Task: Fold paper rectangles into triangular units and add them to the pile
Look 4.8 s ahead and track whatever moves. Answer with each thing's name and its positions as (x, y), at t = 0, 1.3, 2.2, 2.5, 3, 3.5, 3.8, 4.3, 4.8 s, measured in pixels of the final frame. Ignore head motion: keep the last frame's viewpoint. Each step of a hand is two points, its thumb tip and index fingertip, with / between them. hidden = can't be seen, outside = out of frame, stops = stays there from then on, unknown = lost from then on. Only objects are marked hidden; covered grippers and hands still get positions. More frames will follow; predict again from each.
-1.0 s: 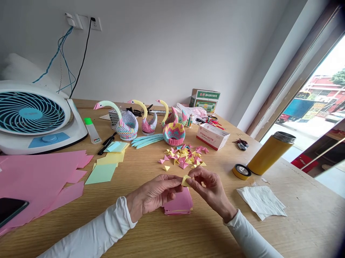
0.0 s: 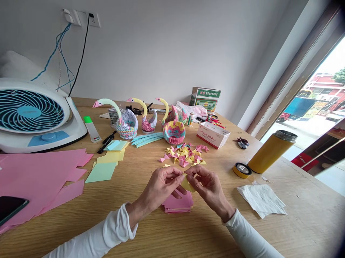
small yellow folded paper: (187, 183) (187, 188) (187, 187) (186, 187) (186, 188) (185, 189) (185, 185) (184, 174) (179, 174)
left hand: (188, 177)/(187, 180) (189, 180)/(187, 184) (185, 178)/(186, 184) (185, 180)/(186, 184) (186, 179)/(186, 185) (186, 182)/(182, 182) (185, 178)/(181, 180) (185, 175)/(181, 173) (187, 174)/(182, 175)
right hand: (188, 176)/(186, 177) (187, 179)/(185, 182) (187, 177)/(187, 181) (188, 179)/(187, 183) (187, 180)/(188, 183) (185, 180)/(186, 185) (188, 177)/(185, 180) (187, 179)/(188, 168) (188, 175)/(186, 177)

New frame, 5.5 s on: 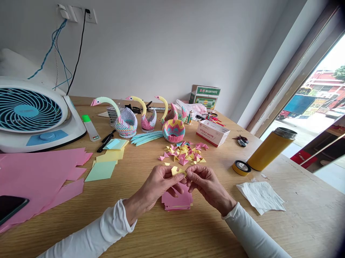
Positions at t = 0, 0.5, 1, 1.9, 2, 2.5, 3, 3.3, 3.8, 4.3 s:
left hand: (188, 174)/(186, 181) (189, 175)/(186, 183) (189, 176)/(185, 182) (191, 175)/(189, 183) (191, 175)/(189, 183) (191, 176)/(189, 184) (190, 176)/(187, 184) (188, 174)/(185, 181) (188, 173)/(184, 174) (185, 173)/(184, 175)

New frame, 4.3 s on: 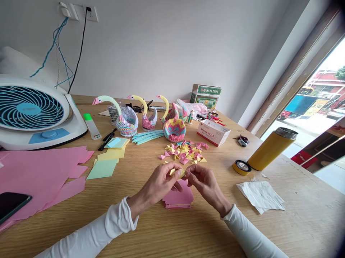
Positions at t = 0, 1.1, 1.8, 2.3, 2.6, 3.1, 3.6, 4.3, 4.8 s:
left hand: (186, 172)/(185, 174) (189, 174)/(187, 176) (186, 170)/(185, 171) (184, 171)/(183, 170) (180, 170)/(182, 169) (176, 176)/(187, 170) (180, 165)/(182, 167) (186, 173)/(182, 166) (185, 168)/(187, 170)
right hand: (185, 172)/(185, 177) (187, 174)/(186, 174) (188, 172)/(187, 169) (184, 170)/(184, 174) (182, 169)/(182, 173) (186, 165)/(183, 171) (187, 164)/(184, 171) stops

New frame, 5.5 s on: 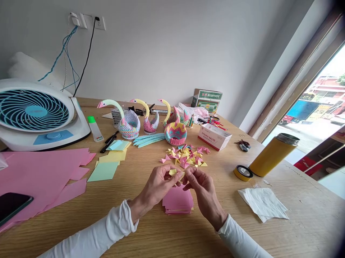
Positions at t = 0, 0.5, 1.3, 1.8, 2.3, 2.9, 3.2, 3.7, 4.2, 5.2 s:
small yellow folded paper: (177, 174) (178, 172) (182, 174) (182, 177) stops
left hand: (185, 173)/(184, 177) (187, 174)/(184, 174) (190, 178)/(192, 180) (190, 176)/(194, 181) (188, 177)/(194, 183) (186, 171)/(191, 177) (185, 172)/(187, 175) (186, 173)/(183, 175) stops
right hand: (187, 171)/(184, 179) (187, 171)/(184, 177) (184, 173)/(184, 175) (184, 174)/(183, 175) (186, 179)/(180, 178) (189, 176)/(187, 175) stops

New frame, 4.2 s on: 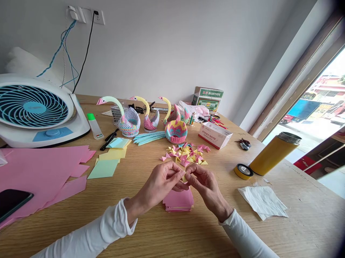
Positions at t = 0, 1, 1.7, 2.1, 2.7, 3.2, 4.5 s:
left hand: (188, 172)/(184, 175) (189, 171)/(182, 175) (188, 172)/(184, 172) (191, 178)/(186, 177) (187, 171)/(185, 171) (189, 175)/(185, 176) (182, 178)/(180, 173)

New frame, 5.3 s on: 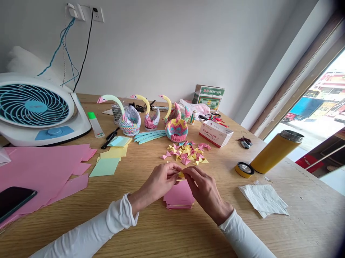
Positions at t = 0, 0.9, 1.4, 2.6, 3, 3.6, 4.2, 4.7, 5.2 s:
left hand: (183, 175)/(185, 173) (185, 170)/(185, 174) (185, 166)/(186, 174) (189, 180)/(189, 184) (188, 175)/(184, 174) (184, 173)/(181, 177) (187, 172)/(183, 176) (190, 175)/(186, 176) (186, 173)/(184, 178)
right hand: (187, 175)/(180, 174) (187, 171)/(185, 171) (189, 169)/(187, 165) (189, 180)/(182, 177) (188, 173)/(185, 169) (186, 173)/(177, 170) (186, 172)/(179, 164) (188, 172)/(180, 164) (187, 171)/(186, 172)

